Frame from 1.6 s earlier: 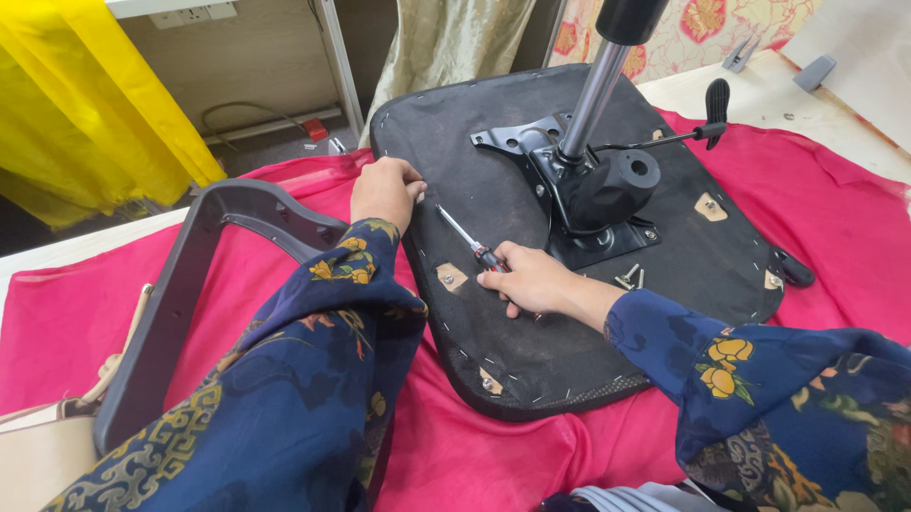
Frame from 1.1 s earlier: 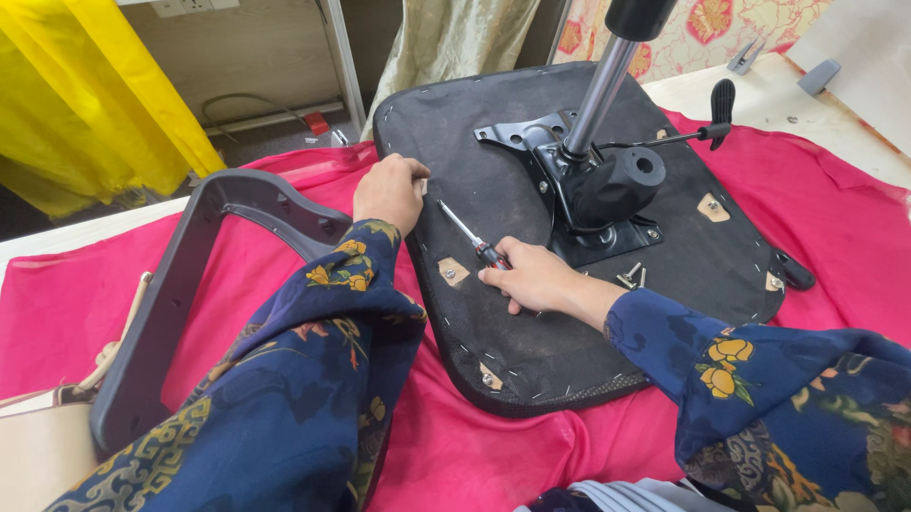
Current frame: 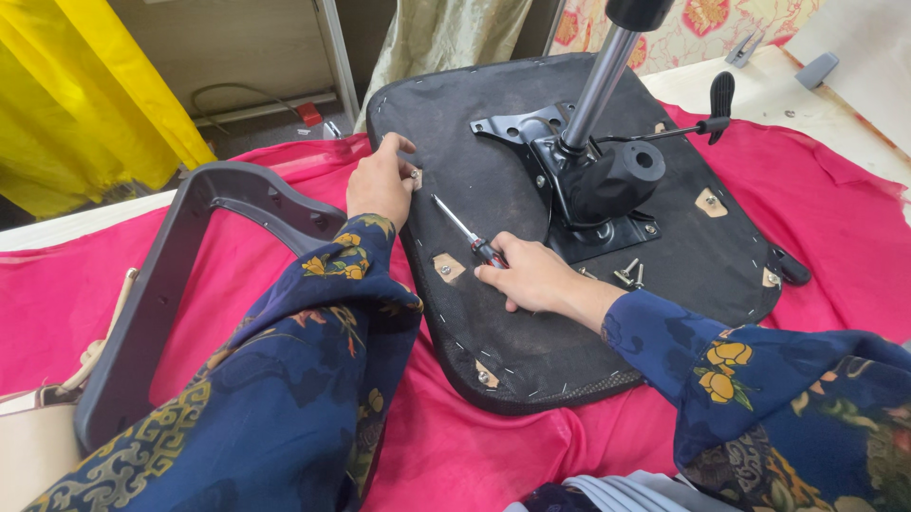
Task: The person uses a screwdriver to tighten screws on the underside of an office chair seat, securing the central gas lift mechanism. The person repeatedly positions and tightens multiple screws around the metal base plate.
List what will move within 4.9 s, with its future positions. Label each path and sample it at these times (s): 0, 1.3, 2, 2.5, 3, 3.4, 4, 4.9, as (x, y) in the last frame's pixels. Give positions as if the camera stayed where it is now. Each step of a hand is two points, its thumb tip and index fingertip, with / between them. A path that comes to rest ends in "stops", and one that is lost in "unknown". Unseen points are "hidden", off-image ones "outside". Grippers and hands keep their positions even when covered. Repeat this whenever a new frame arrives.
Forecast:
red and black screwdriver: (480, 246) (477, 243) (467, 119) (439, 112) (435, 118) (418, 107) (410, 89) (414, 86)
small silver screw: (414, 175) (413, 177) (410, 175) (410, 175) (410, 175) (410, 175) (408, 159) (408, 155)
left hand: (414, 181)/(408, 153) (413, 182)/(406, 154) (475, 240)/(429, 202) (486, 255)/(437, 214) (486, 257)/(437, 215) (486, 259)/(439, 218) (492, 287)/(454, 237) (497, 294)/(457, 240)
right hand: (477, 272)/(494, 263) (479, 273)/(495, 264) (488, 121)/(497, 85) (444, 98)/(452, 54) (433, 95)/(442, 58) (410, 44)/(416, 36) (385, 16)/(406, 22) (380, 10)/(409, 30)

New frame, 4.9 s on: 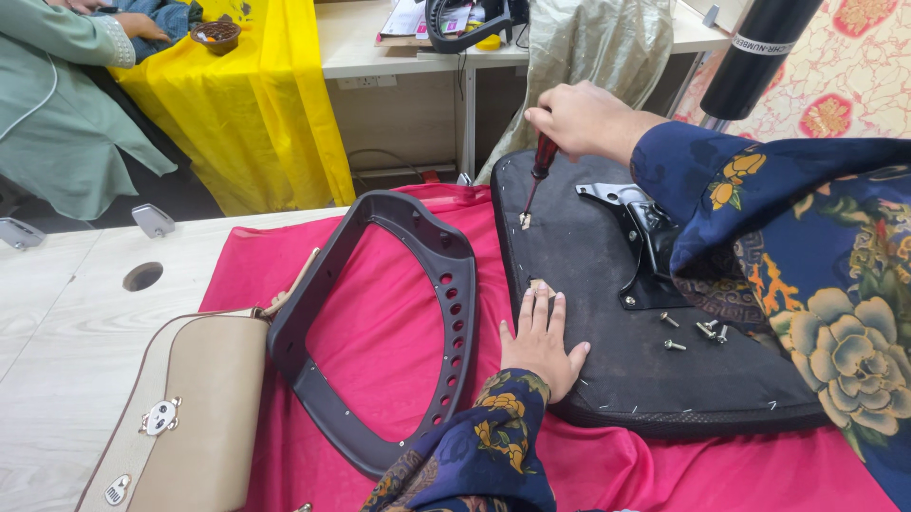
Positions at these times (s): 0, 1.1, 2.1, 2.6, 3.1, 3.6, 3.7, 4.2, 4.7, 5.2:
right hand: (529, 111)/(546, 126) (535, 110)/(545, 111) (538, 117)/(544, 114) (547, 119)/(550, 118) (544, 125)/(543, 116) (535, 124)/(541, 114) (533, 124)/(538, 107) (535, 120)/(537, 111) (539, 129)/(538, 115) (538, 119)/(540, 120)

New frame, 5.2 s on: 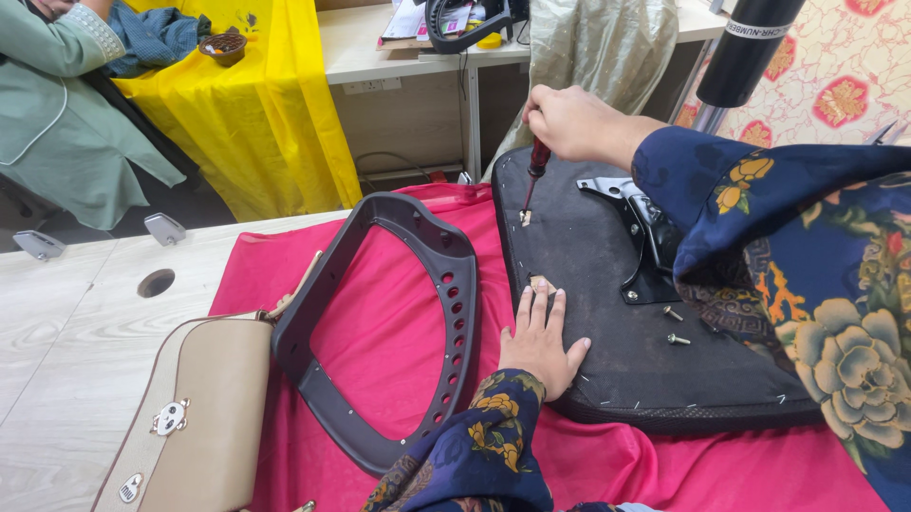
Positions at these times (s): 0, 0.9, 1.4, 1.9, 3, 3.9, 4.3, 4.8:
right hand: (533, 115)/(535, 116) (534, 123)/(535, 107) (535, 127)/(534, 110) (540, 129)/(539, 115) (532, 133)/(534, 115) (531, 131)/(536, 110) (528, 137)/(529, 122) (538, 134)/(537, 117)

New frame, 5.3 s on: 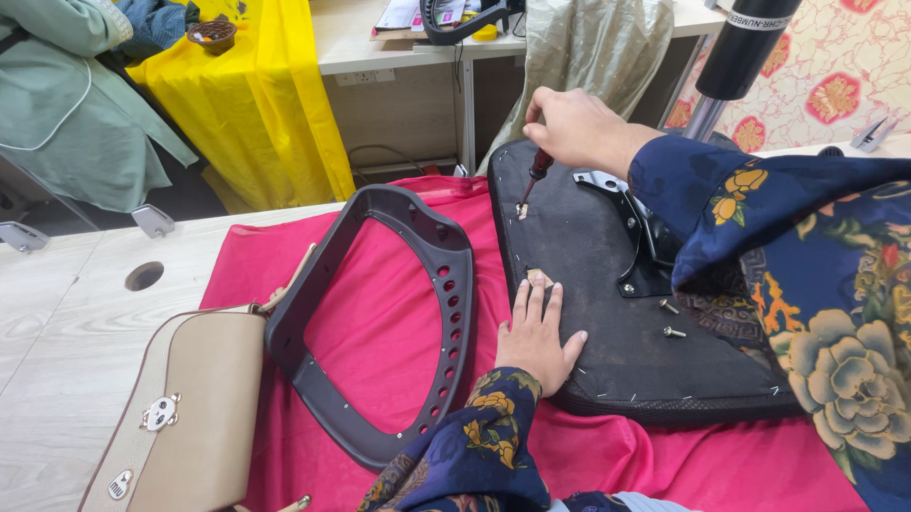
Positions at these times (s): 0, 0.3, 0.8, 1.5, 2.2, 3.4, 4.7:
left hand: (583, 335)/(552, 284) (582, 335)/(552, 283) (582, 334)/(552, 282) (583, 333)/(552, 281) (582, 335)/(552, 283) (570, 385)/(553, 289) (608, 350)/(560, 280)
right hand: (531, 132)/(534, 111) (533, 133)/(532, 109) (536, 133)/(533, 119) (534, 128)/(535, 104) (535, 132)/(536, 124) (523, 130)/(526, 108) (520, 116)/(522, 120)

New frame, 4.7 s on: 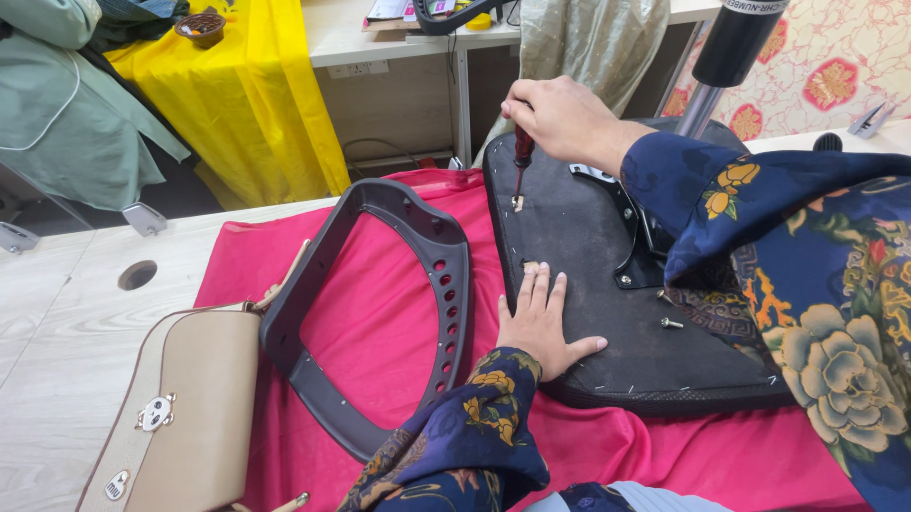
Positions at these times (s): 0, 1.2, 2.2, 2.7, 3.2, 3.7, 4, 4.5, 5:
red and black screwdriver: (522, 154) (525, 153) (534, 154) stops
right hand: (515, 106)/(517, 110) (514, 107)/(520, 95) (531, 108)/(533, 97) (539, 115)/(538, 97) (533, 125)/(530, 97) (538, 121)/(540, 94) (540, 122)/(538, 110) (530, 122)/(530, 104) (527, 123)/(538, 110)

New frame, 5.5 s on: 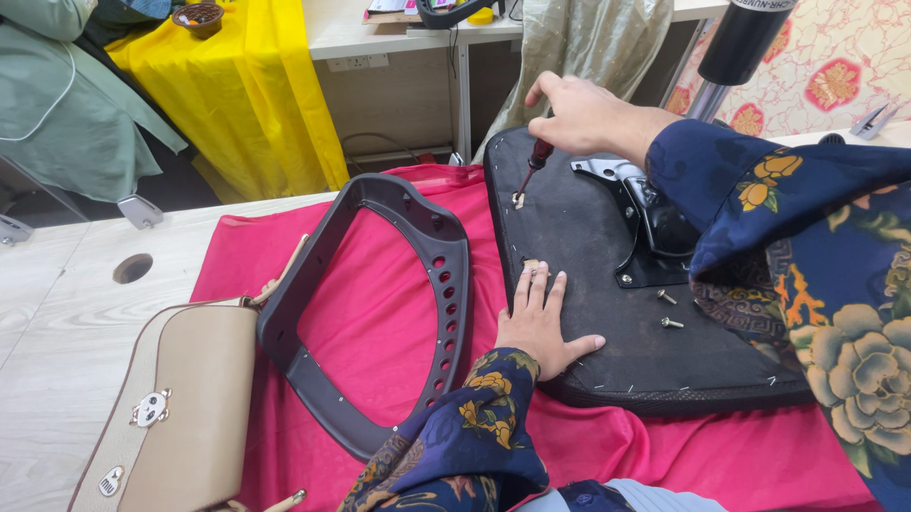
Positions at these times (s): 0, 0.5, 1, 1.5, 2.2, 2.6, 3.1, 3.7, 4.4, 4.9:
right hand: (538, 125)/(538, 101) (537, 130)/(532, 96) (538, 128)/(537, 90) (536, 145)/(534, 99) (537, 138)/(536, 103) (537, 140)/(543, 93) (536, 120)/(529, 109) (544, 115)/(541, 91) (558, 127)/(559, 108) (540, 127)/(542, 106)

